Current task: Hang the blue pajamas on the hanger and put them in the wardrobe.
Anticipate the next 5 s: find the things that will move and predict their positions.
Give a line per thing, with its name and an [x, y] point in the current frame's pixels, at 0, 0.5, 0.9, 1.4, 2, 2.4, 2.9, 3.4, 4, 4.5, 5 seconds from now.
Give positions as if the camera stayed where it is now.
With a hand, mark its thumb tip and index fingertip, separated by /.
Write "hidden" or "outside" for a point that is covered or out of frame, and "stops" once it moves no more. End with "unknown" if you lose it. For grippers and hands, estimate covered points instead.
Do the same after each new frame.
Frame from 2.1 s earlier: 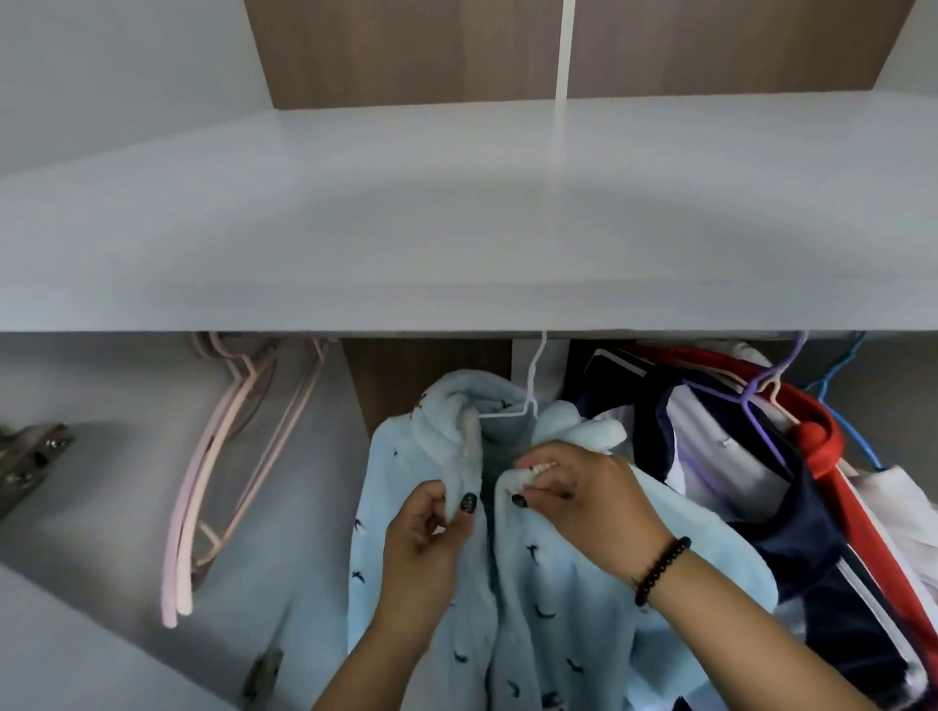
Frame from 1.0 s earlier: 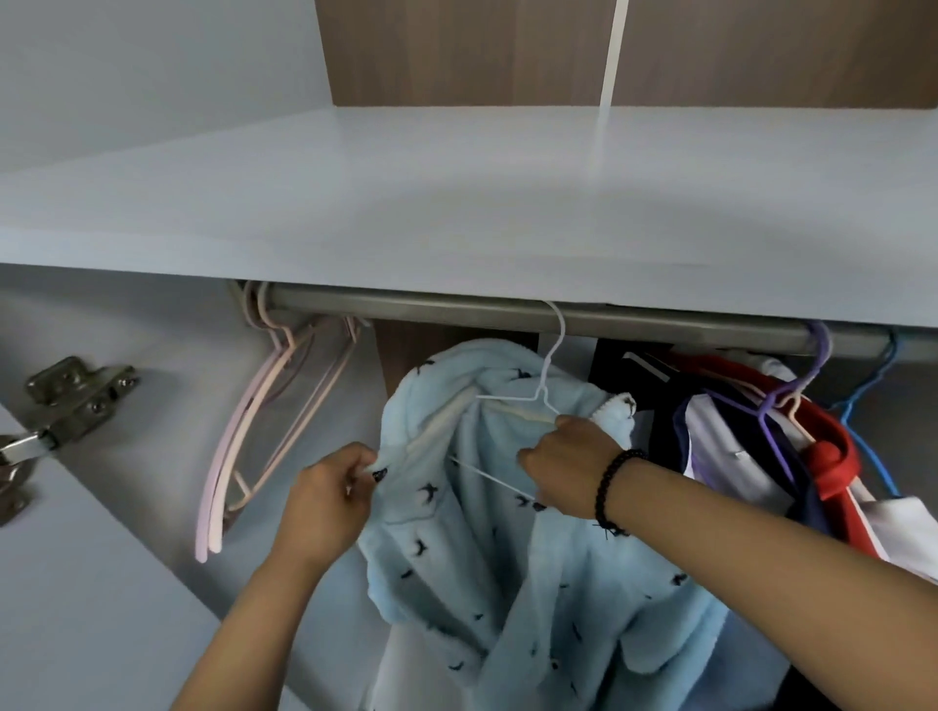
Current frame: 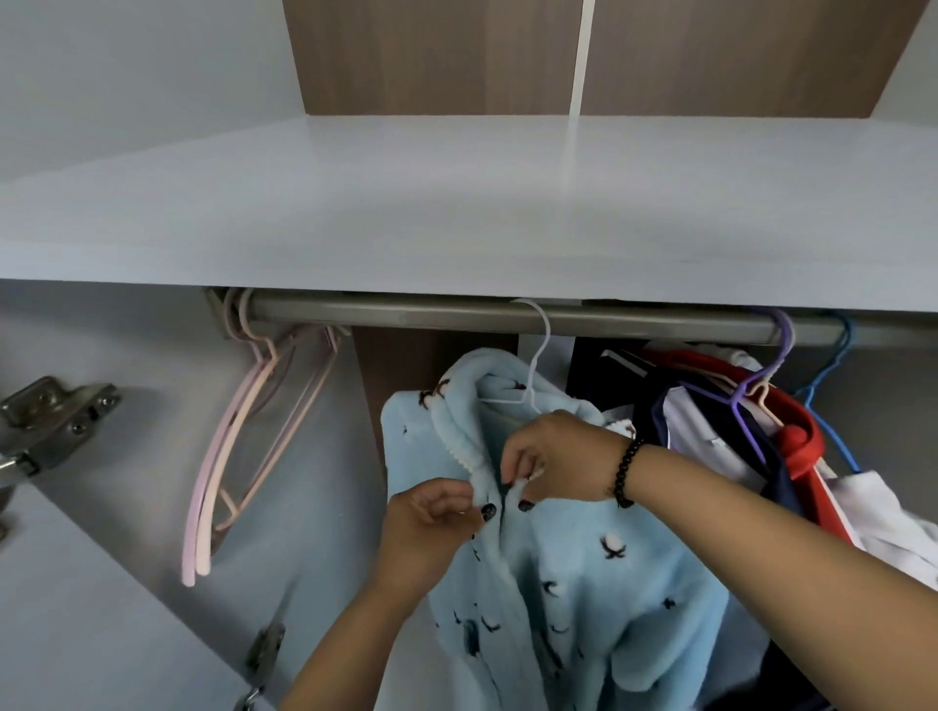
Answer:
light blue fleece pajama top: [545, 550] [528, 557] [519, 550] [537, 551] [544, 540] [542, 538] [535, 538] [525, 541] [515, 543] [530, 548] [536, 545]
left hand: [486, 513]/[478, 495] [472, 514]/[476, 486] [472, 490]/[484, 473] [483, 497]/[501, 480] [509, 510]/[516, 494] [509, 508]/[494, 506] [477, 489]/[476, 493] [477, 483]/[489, 473] [476, 485]/[492, 474] [485, 503]/[488, 487] [490, 488]/[512, 477]
right hand: [517, 500]/[503, 481] [502, 488]/[508, 465] [488, 482]/[485, 453] [487, 489]/[470, 473] [505, 482]/[504, 475] [508, 479]/[492, 468] [531, 518]/[534, 505] [506, 457]/[504, 460] [490, 471]/[487, 450] [486, 480]/[473, 469] [518, 477]/[487, 475]

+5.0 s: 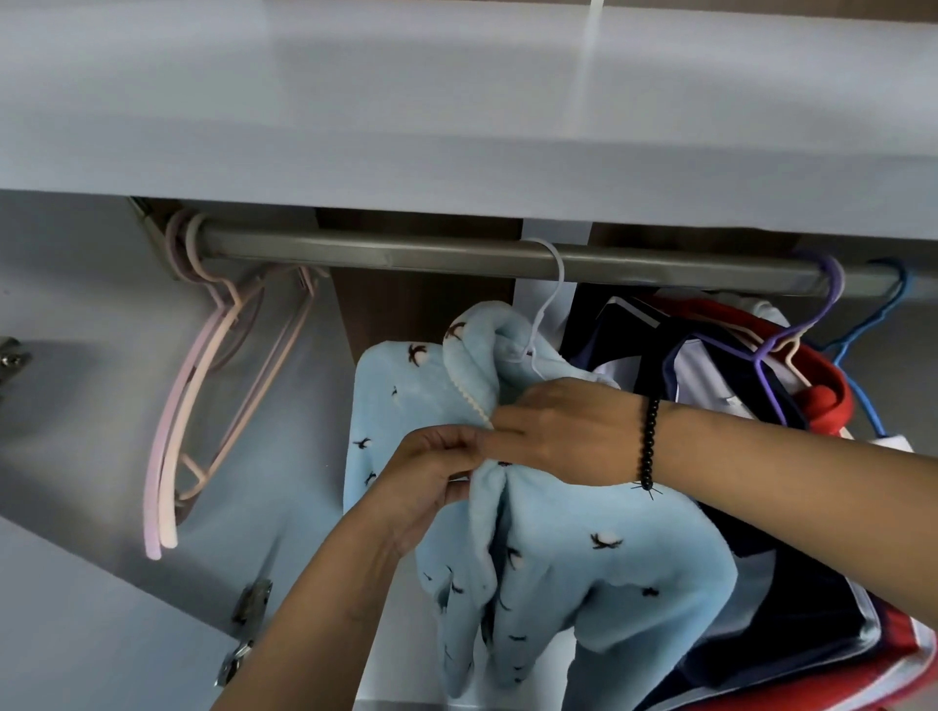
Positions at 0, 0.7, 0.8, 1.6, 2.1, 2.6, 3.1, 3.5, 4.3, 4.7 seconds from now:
light blue fleece pajama top: [539, 513] [533, 512] [534, 513] [529, 510] [509, 520] [520, 514] [527, 512] [527, 523] [525, 527] [518, 529]
white wire hanger: [531, 352] [527, 352] [527, 353] [523, 352] [524, 347] [531, 345] [527, 333] [531, 342] [531, 339] [535, 334]
left hand: [488, 452]/[514, 442] [482, 441]/[498, 433] [481, 444]/[499, 436] [480, 442]/[490, 445] [480, 436]/[480, 411] [480, 431]/[476, 402] [490, 422]/[465, 418] [484, 434]/[474, 413] [492, 429]/[470, 416] [495, 425]/[466, 425]
right hand: [520, 440]/[486, 438] [524, 430]/[492, 426] [525, 427]/[497, 429] [507, 437]/[487, 428] [487, 448]/[477, 452] [514, 429]/[498, 423] [510, 426]/[499, 424] [516, 447]/[501, 460] [520, 457]/[506, 424] [529, 449]/[506, 453]

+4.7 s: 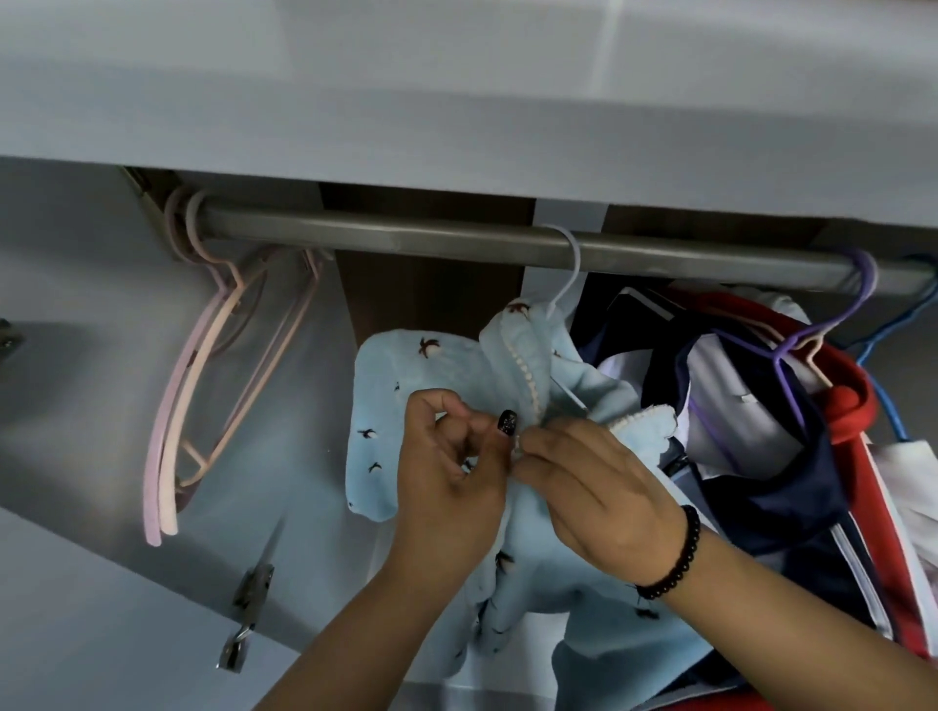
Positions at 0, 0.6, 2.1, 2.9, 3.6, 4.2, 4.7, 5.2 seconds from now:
light blue fleece pajama top: [528, 528] [543, 529] [557, 495] [552, 486] [542, 511] [534, 493] [531, 484] [553, 500]
white wire hanger: [551, 325] [552, 313] [551, 338] [545, 332] [546, 354] [533, 329] [541, 327] [587, 327]
left hand: [505, 419]/[476, 419] [516, 412]/[485, 409] [484, 381]/[462, 357] [481, 289]/[492, 294] [490, 313]/[503, 332] [489, 359]/[455, 328] [484, 359]/[470, 302] [520, 346]/[506, 310]
right hand: [541, 445]/[516, 448] [535, 435]/[520, 427] [578, 387]/[573, 385] [649, 422]/[639, 412] [617, 343]/[584, 376] [567, 350]/[572, 343] [549, 348]/[546, 341] [586, 357]/[603, 370]

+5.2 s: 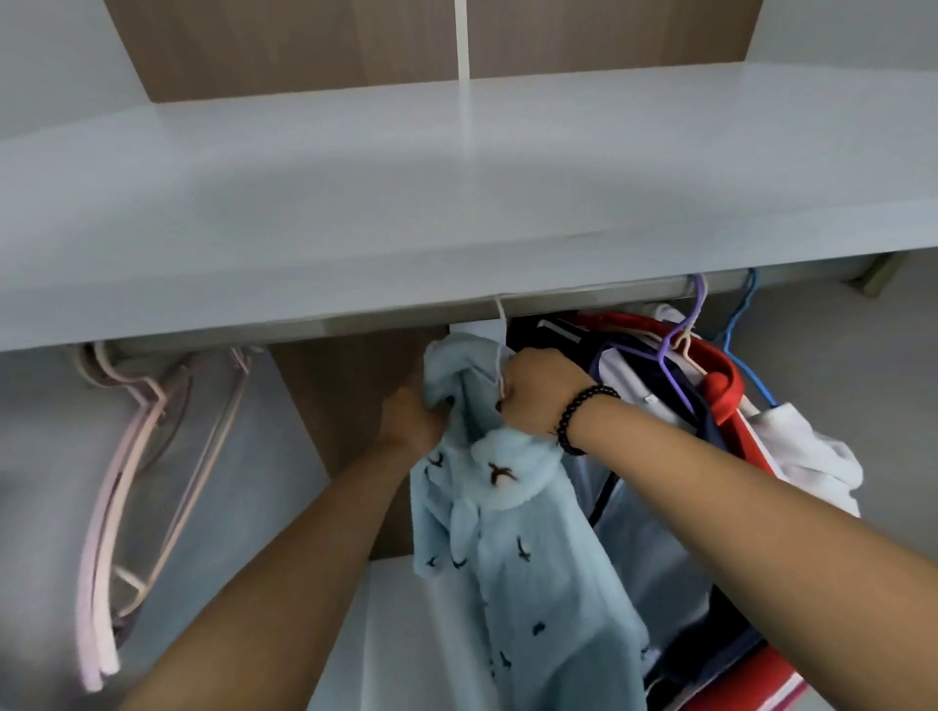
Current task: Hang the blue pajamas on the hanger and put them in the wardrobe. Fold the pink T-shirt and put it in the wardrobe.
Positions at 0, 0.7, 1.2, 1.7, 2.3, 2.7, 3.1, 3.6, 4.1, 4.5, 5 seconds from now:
light blue fleece pajama top: [520, 535] [532, 512] [634, 511] [641, 513] [622, 540] [622, 540] [622, 540] [622, 540] [622, 540] hidden hidden
white wire hanger: [501, 367] [517, 367] [707, 338] [718, 347] [713, 347] [713, 347] [713, 347] hidden hidden hidden hidden
left hand: [450, 395]/[432, 365] [481, 475]/[480, 450] [553, 508]/[555, 487] [609, 556]/[619, 532] outside outside unknown
right hand: [503, 394]/[519, 403] [544, 450]/[544, 444] [727, 432]/[732, 443] [701, 478]/[705, 456] outside outside outside unknown

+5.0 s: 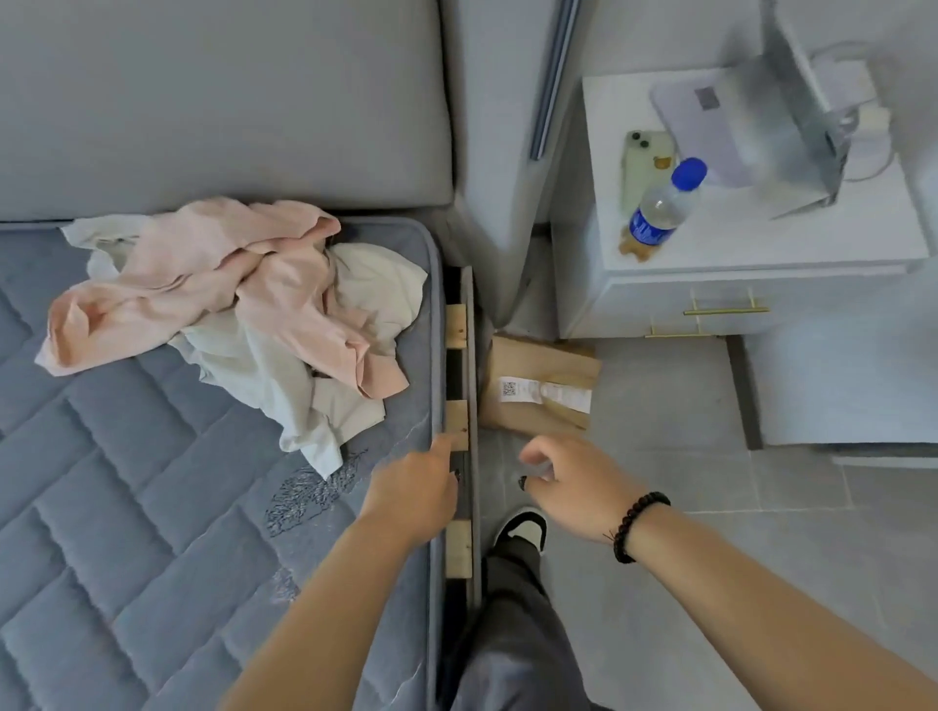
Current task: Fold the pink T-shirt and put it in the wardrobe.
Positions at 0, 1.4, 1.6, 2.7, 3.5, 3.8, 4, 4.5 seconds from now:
pink T-shirt: [227, 281] [227, 281] [227, 281] [326, 400] [322, 418] [316, 501] [330, 605] [413, 529]
left hand: [441, 469]/[444, 433] [341, 418]/[326, 370] [327, 375]/[338, 328] [319, 626]/[312, 572] [322, 621]/[324, 566] [323, 680]/[338, 647] outside/[345, 700] outside
right hand: [523, 470]/[515, 449] [382, 587]/[421, 545] [381, 586]/[422, 542] [455, 645]/[443, 633] [432, 708]/[427, 669] outside outside outside

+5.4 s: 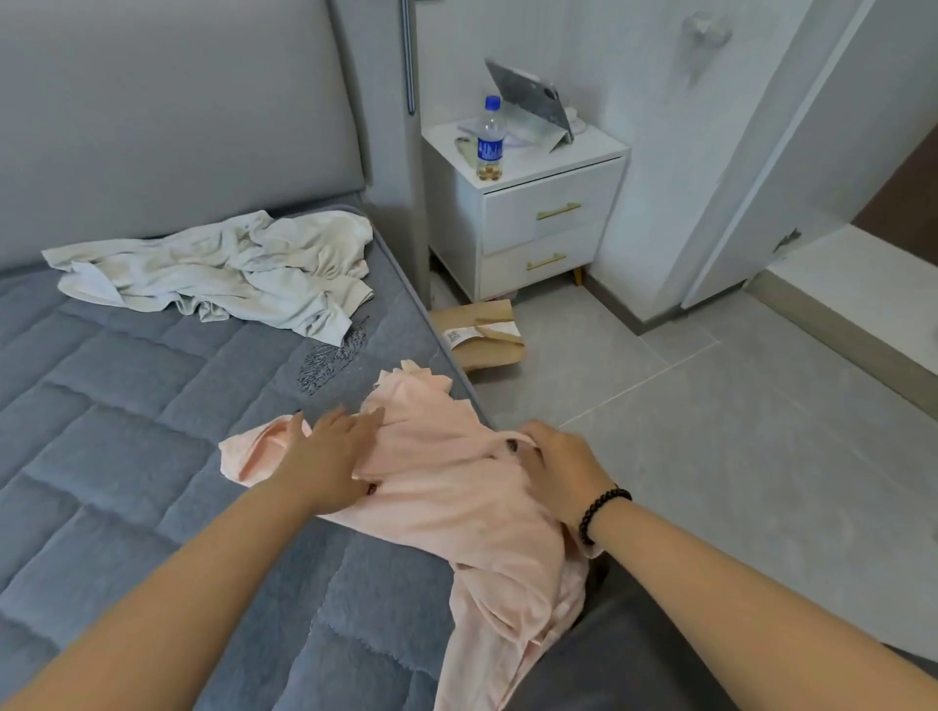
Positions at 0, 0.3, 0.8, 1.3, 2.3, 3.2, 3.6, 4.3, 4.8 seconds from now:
pink T-shirt: [447, 491] [472, 486] [436, 476] [368, 420] [288, 344] [330, 499] [349, 475] [316, 395] [307, 399]
left hand: [367, 476]/[377, 410] [372, 410]/[366, 421] [225, 458]/[258, 452] [178, 350]/[197, 347] [94, 512]/[90, 482] [366, 545]/[346, 551] [416, 461]/[399, 425] [428, 345]/[408, 312] [429, 346]/[407, 312]
right hand: [519, 439]/[515, 449] [528, 454]/[555, 431] [566, 451]/[594, 470] [368, 340]/[364, 348] [523, 397]/[502, 409] [616, 536]/[606, 572] [514, 482]/[491, 456] [466, 389]/[464, 399] [462, 355]/[462, 362]

